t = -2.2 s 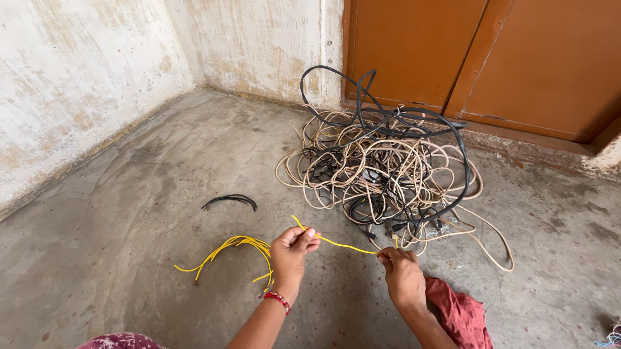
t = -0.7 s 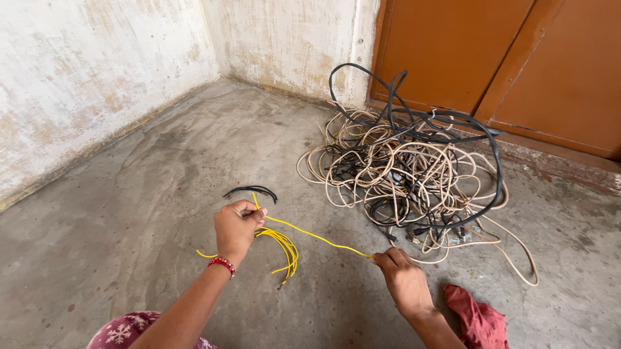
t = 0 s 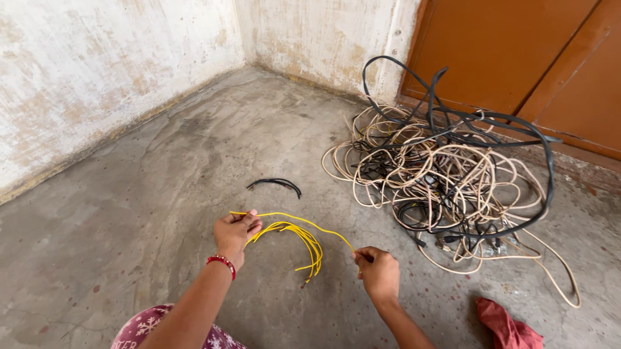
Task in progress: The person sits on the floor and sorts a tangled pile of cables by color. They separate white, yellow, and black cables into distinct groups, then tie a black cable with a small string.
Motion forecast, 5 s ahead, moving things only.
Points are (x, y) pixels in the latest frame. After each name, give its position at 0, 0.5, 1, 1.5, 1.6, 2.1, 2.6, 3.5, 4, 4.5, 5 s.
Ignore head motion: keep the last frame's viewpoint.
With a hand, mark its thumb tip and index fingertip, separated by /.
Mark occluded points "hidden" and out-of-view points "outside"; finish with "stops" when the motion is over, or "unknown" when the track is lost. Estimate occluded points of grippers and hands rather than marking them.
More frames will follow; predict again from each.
left hand: (254, 212)/(253, 215) (253, 220)/(246, 219) (248, 227)/(246, 227) (245, 242)/(249, 232) (244, 243)/(249, 231) (250, 241)/(255, 234) (270, 237)/(274, 232) (348, 250)/(352, 245) (380, 258)/(384, 251) (406, 262)/(408, 248) (412, 264)/(413, 248)
right hand: (355, 256)/(356, 255) (337, 257)/(338, 255) (326, 258)/(329, 255) (322, 262)/(323, 260) (322, 263)/(323, 261) (329, 264)/(329, 262) (356, 256)/(356, 254) (428, 262)/(427, 258) (419, 266)/(428, 253) (420, 257)/(431, 238) (429, 245)/(434, 230)

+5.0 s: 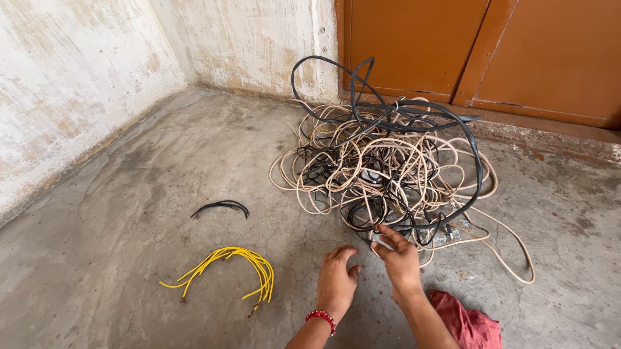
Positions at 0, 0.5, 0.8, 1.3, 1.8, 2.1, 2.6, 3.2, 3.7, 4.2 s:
black USB cable: (373, 231) (363, 249) (358, 274) (348, 305) (333, 310) (338, 325) (348, 311) (349, 275) (345, 267) (341, 262)
left hand: (356, 269)/(356, 251) (348, 256)/(348, 245) (344, 245)/(352, 248) (345, 257)/(354, 260) (316, 279)/(329, 280) (328, 291)/(339, 288) (350, 285)/(352, 288) (356, 264)/(357, 276) (354, 274)/(352, 291) (352, 269)/(347, 282)
right hand: (373, 245)/(379, 227) (373, 252)/(370, 244) (376, 271)/(371, 265) (373, 292)/(365, 286) (383, 280)/(378, 267) (386, 275)/(377, 269) (358, 282)/(351, 295) (366, 287)/(361, 282) (426, 238)/(431, 222) (427, 224)/(436, 220)

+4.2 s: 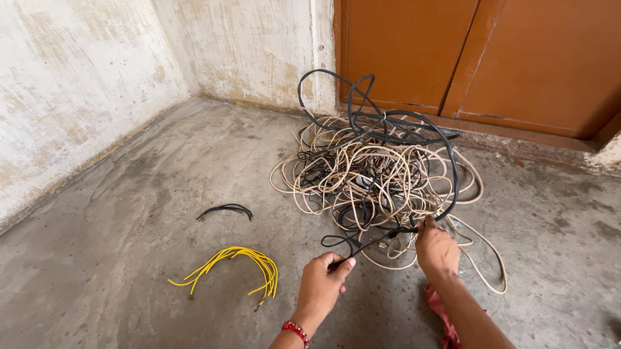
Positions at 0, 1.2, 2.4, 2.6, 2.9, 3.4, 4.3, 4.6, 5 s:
black USB cable: (343, 255) (343, 255) (304, 266) (298, 278) (302, 293) (321, 307) (333, 286) (344, 271) (307, 284)
left hand: (353, 260)/(348, 272) (347, 258)/(346, 272) (300, 258)/(302, 272) (298, 271)/(300, 285) (310, 296)/(310, 303) (310, 330)/(307, 328) (261, 251)/(276, 263) (252, 237)/(270, 212) (271, 214)/(274, 189)
right hand: (419, 223)/(428, 219) (446, 241)/(448, 239) (356, 266)/(369, 238) (346, 271)/(350, 253) (332, 271)/(325, 281) (343, 287)/(343, 279) (423, 245)/(414, 241) (385, 281)/(380, 273) (336, 324)/(338, 305)

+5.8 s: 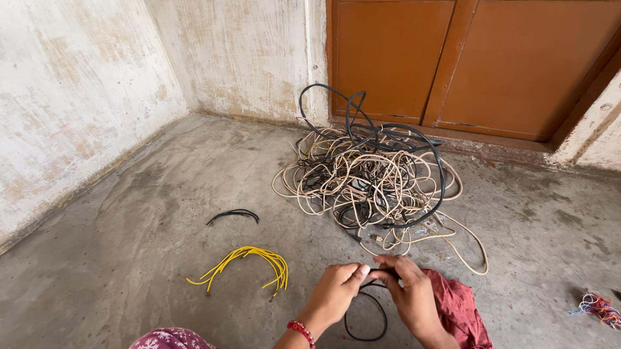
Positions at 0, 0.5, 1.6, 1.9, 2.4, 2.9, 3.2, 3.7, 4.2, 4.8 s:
black USB cable: (367, 296) (358, 283) (346, 264) (361, 270) (366, 278) (324, 241) (328, 236) (344, 257) (358, 278) (355, 294)
left hand: (366, 267)/(364, 281) (326, 242)/(331, 255) (358, 264)/(351, 261) (356, 271)/(351, 279) (353, 254)/(355, 270) (305, 215)/(317, 226) (345, 235)/(345, 240) (365, 272)/(354, 268) (370, 284)/(359, 284) (356, 271)/(351, 283)
right hand: (381, 276)/(381, 258) (377, 268)/(372, 260) (357, 294)/(363, 283) (376, 273)/(377, 261) (379, 273)/(371, 258) (355, 295)/(351, 281) (353, 302)/(349, 294) (371, 278)/(374, 270) (374, 287)/(365, 260) (369, 281)/(360, 272)

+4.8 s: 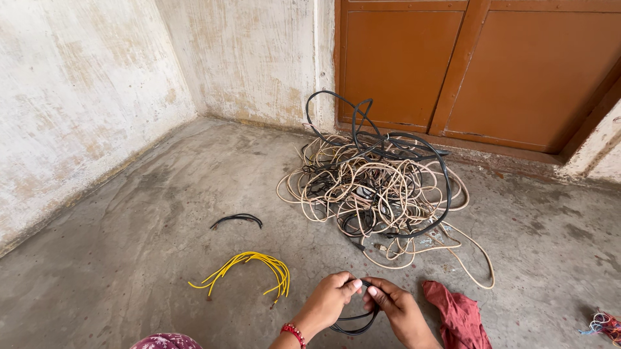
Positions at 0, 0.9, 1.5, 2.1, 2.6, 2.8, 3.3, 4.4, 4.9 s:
black USB cable: (357, 305) (393, 289) (432, 289) (466, 296) (481, 294) (483, 294) (486, 295) (489, 289) (487, 288)
bundle of multicolored strings: (604, 325) (604, 325) (604, 325) (604, 325) (604, 325) (604, 325) (620, 330) outside outside
light blue string: (585, 332) (585, 332) (585, 332) (585, 332) hidden hidden hidden outside outside
left hand: (359, 282)/(354, 294) (383, 265)/(385, 278) (419, 263)/(421, 276) (450, 270)/(454, 284) (463, 269)/(468, 282) (467, 269)/(471, 281) (469, 271)/(472, 282) (468, 262)/(473, 276) (466, 262)/(471, 276)
right hand: (372, 292)/(364, 282) (426, 274)/(425, 268) (505, 278)/(508, 275) (564, 310)/(569, 311) (596, 328)/(603, 330) (599, 329)/(606, 332) (599, 329)/(609, 332) outside outside

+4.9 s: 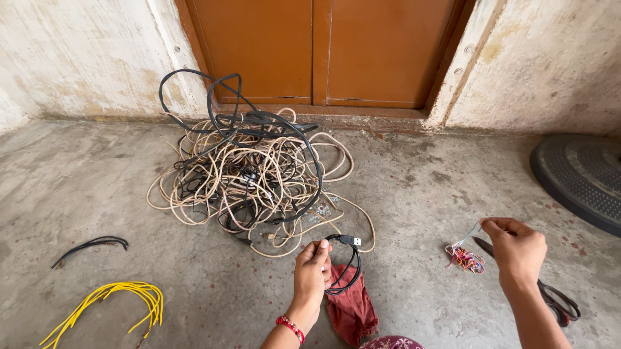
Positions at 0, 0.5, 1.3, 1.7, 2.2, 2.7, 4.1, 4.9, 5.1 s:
black USB cable: (344, 263) (344, 263) (345, 265) (345, 264) (344, 265) (347, 266) (431, 283) (455, 275) (462, 275)
bundle of multicolored strings: (467, 259) (467, 260) (468, 260) (466, 260) (466, 259) (469, 262) (478, 258) (487, 261) (488, 261)
left hand: (325, 241)/(331, 254) (323, 241)/(329, 253) (325, 243)/(331, 254) (326, 243)/(331, 254) (325, 244)/(330, 255) (327, 244)/(333, 257) (436, 258)/(426, 238) (456, 250)/(450, 245) (462, 250)/(456, 245)

